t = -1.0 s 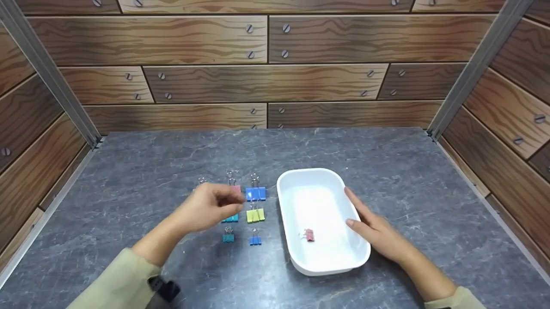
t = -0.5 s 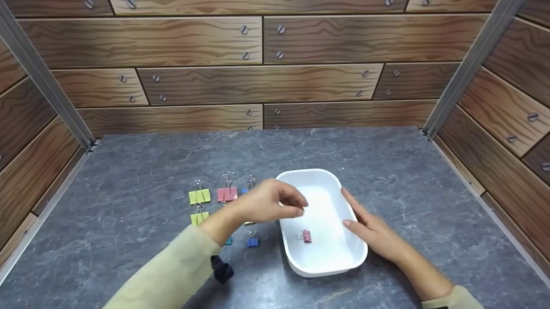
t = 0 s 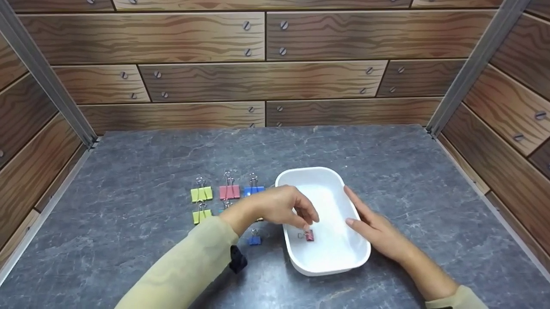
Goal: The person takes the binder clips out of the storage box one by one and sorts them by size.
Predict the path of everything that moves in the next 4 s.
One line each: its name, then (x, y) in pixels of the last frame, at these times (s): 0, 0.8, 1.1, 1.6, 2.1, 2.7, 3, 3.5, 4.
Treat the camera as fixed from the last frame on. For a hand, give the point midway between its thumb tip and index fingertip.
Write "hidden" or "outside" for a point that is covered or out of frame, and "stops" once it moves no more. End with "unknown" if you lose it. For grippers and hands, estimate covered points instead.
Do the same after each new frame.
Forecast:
small pink binder clip: (308, 235) (308, 235) (308, 235) (310, 239) (309, 241) (310, 237) (312, 220) (241, 206) (205, 230)
left hand: (318, 227) (314, 236) (314, 237) (312, 238) (312, 243) (320, 234) (319, 217) (252, 203) (217, 224)

